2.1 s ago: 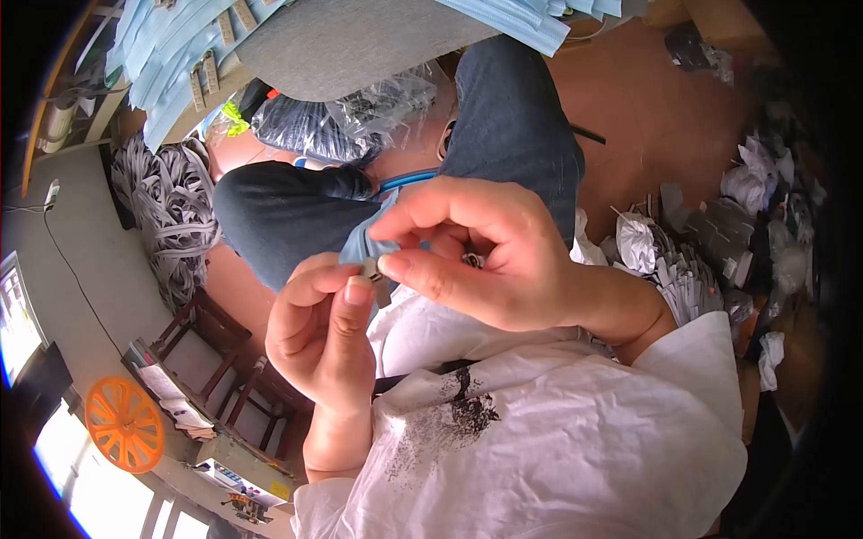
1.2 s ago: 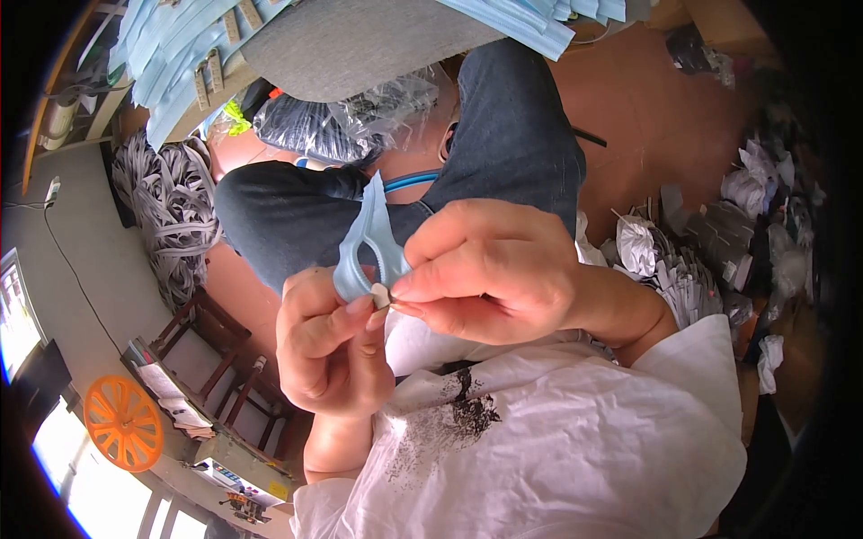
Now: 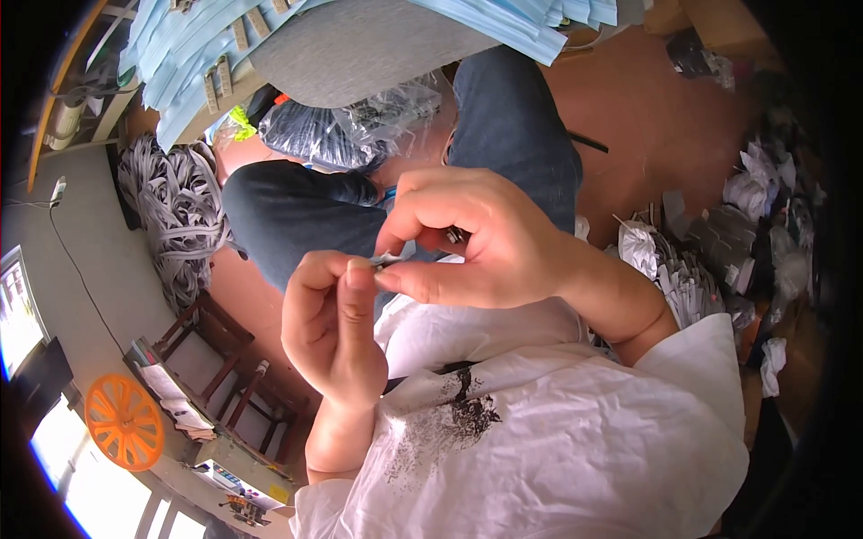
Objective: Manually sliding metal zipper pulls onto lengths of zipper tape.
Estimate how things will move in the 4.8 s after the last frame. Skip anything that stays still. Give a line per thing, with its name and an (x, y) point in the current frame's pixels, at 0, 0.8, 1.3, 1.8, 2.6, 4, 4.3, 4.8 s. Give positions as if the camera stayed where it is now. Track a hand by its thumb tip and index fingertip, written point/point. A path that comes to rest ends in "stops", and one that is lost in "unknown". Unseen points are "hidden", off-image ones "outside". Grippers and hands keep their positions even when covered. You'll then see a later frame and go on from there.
light blue zipper tape: (394, 255) (381, 263) (328, 256) (325, 266) (443, 241) (398, 251) (396, 229) (368, 225)
metal zipper pull: (378, 268) (399, 286) (390, 280) (350, 270) hidden hidden hidden (389, 217)
metal zipper pull: (456, 236) (463, 257) (452, 252) hidden hidden hidden (454, 186) (423, 178)
left hand: (346, 272)/(348, 268) (342, 261)/(346, 236) (246, 231)/(266, 214) (195, 240)/(206, 225) (440, 260)/(423, 232) (358, 229)/(376, 220) (371, 230)/(388, 215) (341, 238)/(352, 223)
right hand: (398, 282)/(400, 257) (412, 308)/(419, 291) (403, 299)/(406, 285) (444, 313)/(447, 297) (474, 249)/(478, 230) (408, 227)/(418, 220) (419, 209)/(415, 199) (445, 168)/(419, 133)

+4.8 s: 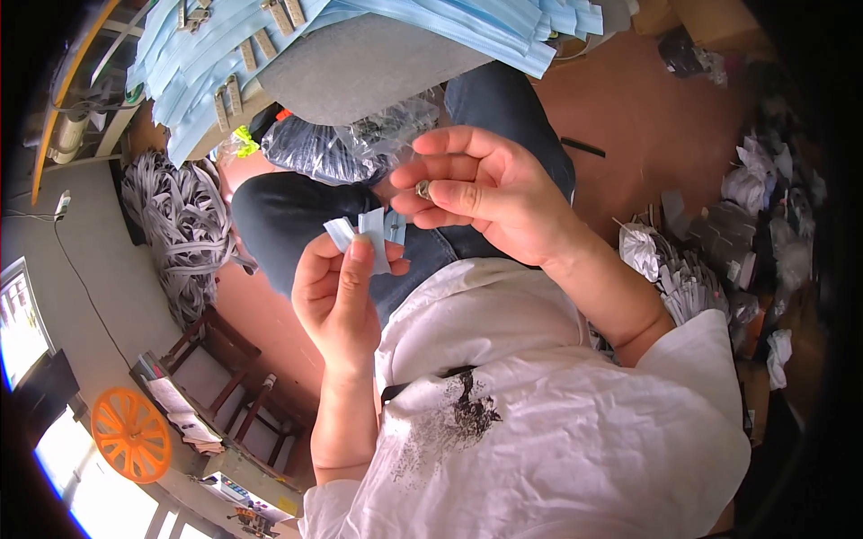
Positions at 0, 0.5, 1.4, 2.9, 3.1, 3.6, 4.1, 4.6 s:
light blue zipper tape: (374, 236) (393, 245) (396, 258) (383, 258) stops
metal zipper pull: (394, 228) (394, 232) (396, 240) (381, 244) stops
metal zipper pull: (425, 190) (420, 207) (409, 209) (393, 231) stops
left hand: (348, 248)/(359, 234) (378, 262)/(385, 244) (383, 283)/(389, 263) (393, 275)/(381, 279) (398, 278)/(384, 279) (397, 277)/(383, 276) stops
right hand: (445, 180)/(419, 147) (439, 212)/(415, 161) (439, 216)/(419, 204) (421, 252)/(411, 242) (422, 253)/(408, 243) (420, 256)/(412, 239) stops

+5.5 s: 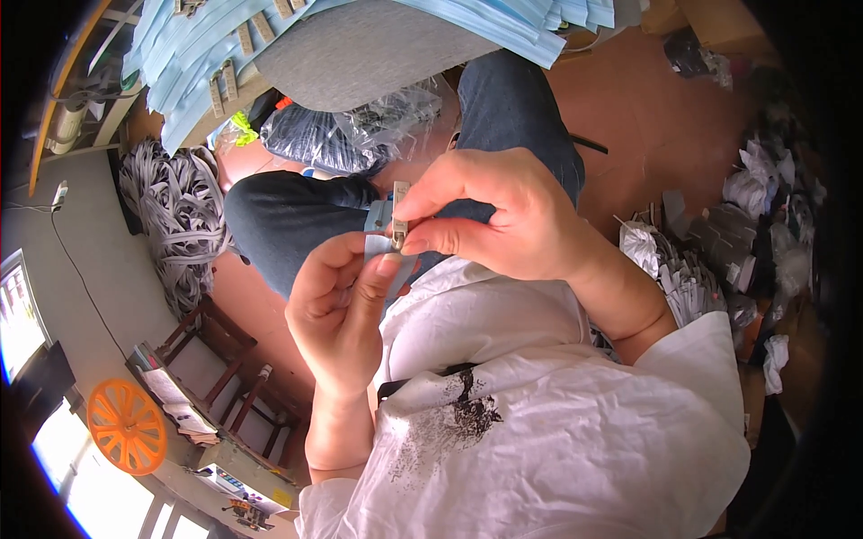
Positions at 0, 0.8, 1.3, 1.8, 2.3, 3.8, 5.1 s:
light blue zipper tape: (383, 245) (384, 241) (405, 262) (390, 258) (385, 247) (380, 249) (378, 258)
metal zipper pull: (399, 220) (402, 221) (402, 229) (341, 233) (339, 236) (337, 250) (338, 253)
left hand: (380, 258)/(376, 241) (384, 262)/(384, 252) (377, 261)/(385, 243) (352, 255)/(360, 231) (350, 258)/(360, 233) (350, 268)/(361, 243) (351, 269)/(347, 254)
right hand: (418, 239)/(419, 203) (420, 248)/(414, 227) (417, 248)/(426, 206) (404, 261)/(405, 239) (398, 256)/(398, 241) (394, 272)/(401, 251) (393, 270)/(395, 250)

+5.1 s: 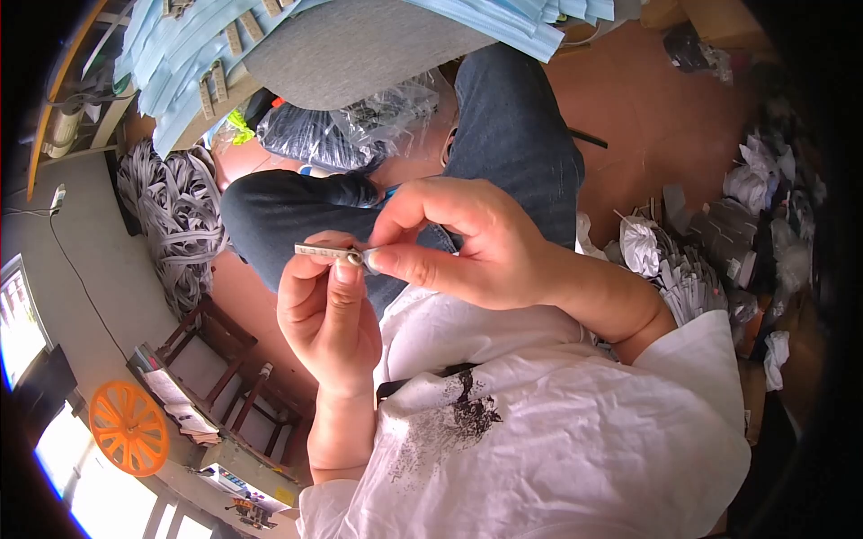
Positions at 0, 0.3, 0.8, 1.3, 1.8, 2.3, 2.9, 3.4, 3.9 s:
light blue zipper tape: (372, 259) (370, 255) (371, 252) (383, 245) (378, 260) (379, 246) (369, 237) (368, 235) (374, 224)
metal zipper pull: (332, 253) (332, 250) (338, 252) (356, 316) (379, 339) (373, 304) (382, 278) (380, 280) (379, 285)
left hand: (345, 270)/(340, 255) (343, 266)/(335, 255) (348, 261)/(342, 252) (376, 307)/(351, 298) (386, 330)/(364, 321) (375, 299)/(359, 290) (385, 309)/(358, 276) (381, 291)/(367, 290) (378, 298)/(353, 283)
right hand: (387, 271)/(390, 250) (386, 258)/(390, 245) (389, 254)/(391, 243) (406, 293)/(400, 287) (416, 303)/(410, 301) (407, 285)/(407, 268) (407, 285)/(407, 261) (406, 285)/(408, 272) (407, 282)/(405, 271)

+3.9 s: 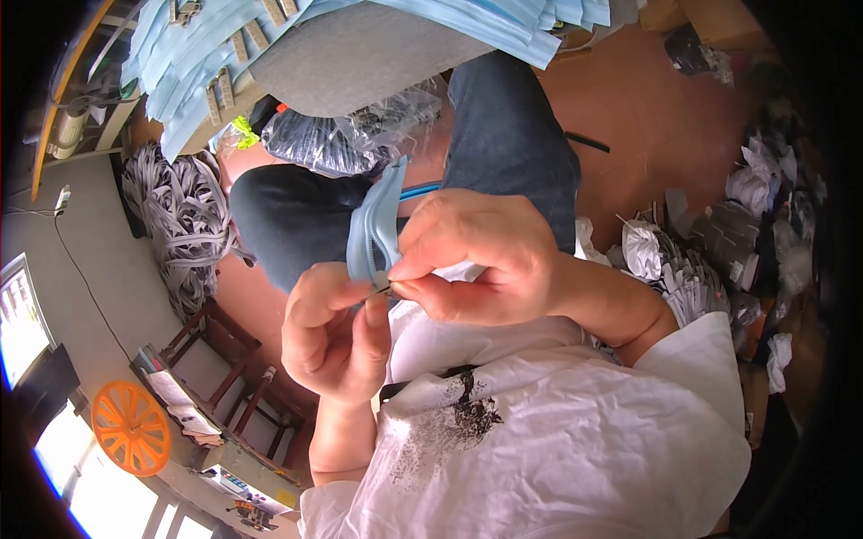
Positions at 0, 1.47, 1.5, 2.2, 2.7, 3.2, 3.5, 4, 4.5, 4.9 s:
light blue zipper tape: (376, 229) (402, 267) (397, 266) (353, 258) (347, 217) (298, 262) (333, 232) (350, 233) (387, 248) (374, 248)
metal zipper pull: hidden hidden hidden hidden hidden (324, 252) (348, 216) (350, 222) (329, 202) (312, 225)
metal zipper pull: (382, 288) (393, 290) (388, 285) (378, 273) (394, 276) (410, 280) (406, 251) (399, 248) (361, 214) (300, 245)
left hand: (381, 301)/(356, 287) (382, 287)/(369, 285) (381, 284)/(370, 282) (293, 267)/(303, 252) (313, 224)/(329, 222) (178, 261)/(185, 232) (238, 262)/(250, 226) (256, 263)/(284, 236) (350, 239)/(375, 216) (309, 238)/(325, 212)
right hand: (409, 285)/(406, 274) (404, 303)/(399, 268) (402, 298)/(397, 263) (390, 286)/(392, 264) (382, 255)/(401, 253) (426, 310)/(411, 297) (411, 280)/(404, 272) (424, 275)/(424, 268) (412, 276)/(421, 273) (445, 283)/(451, 279)

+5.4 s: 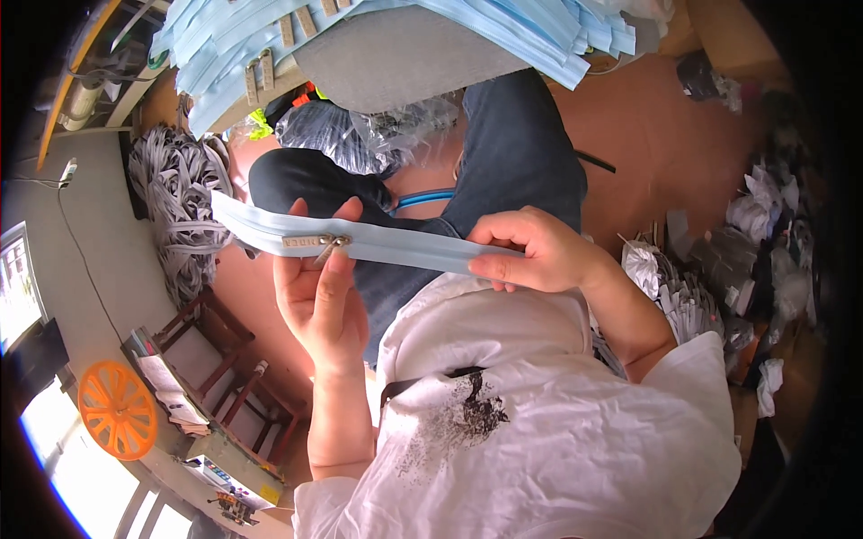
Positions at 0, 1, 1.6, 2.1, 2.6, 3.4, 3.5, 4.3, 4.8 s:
light blue zipper tape: (367, 243) outside outside stops
metal zipper pull: (305, 243) outside outside stops
metal zipper pull: (329, 248) outside outside stops
light blue zipper tape: hidden hidden outside (146, 286) (351, 250) (358, 262) (360, 261) (366, 260) (368, 262)
left hand: (334, 255)/(301, 203) outside (370, 139)/(344, 73) (191, 478)/outside (317, 239)/(355, 205) (327, 251)/(358, 233) (331, 250)/(362, 234) (337, 250)/(371, 234) (341, 251)/(374, 236)
right hand: (478, 268)/(482, 268) outside unknown

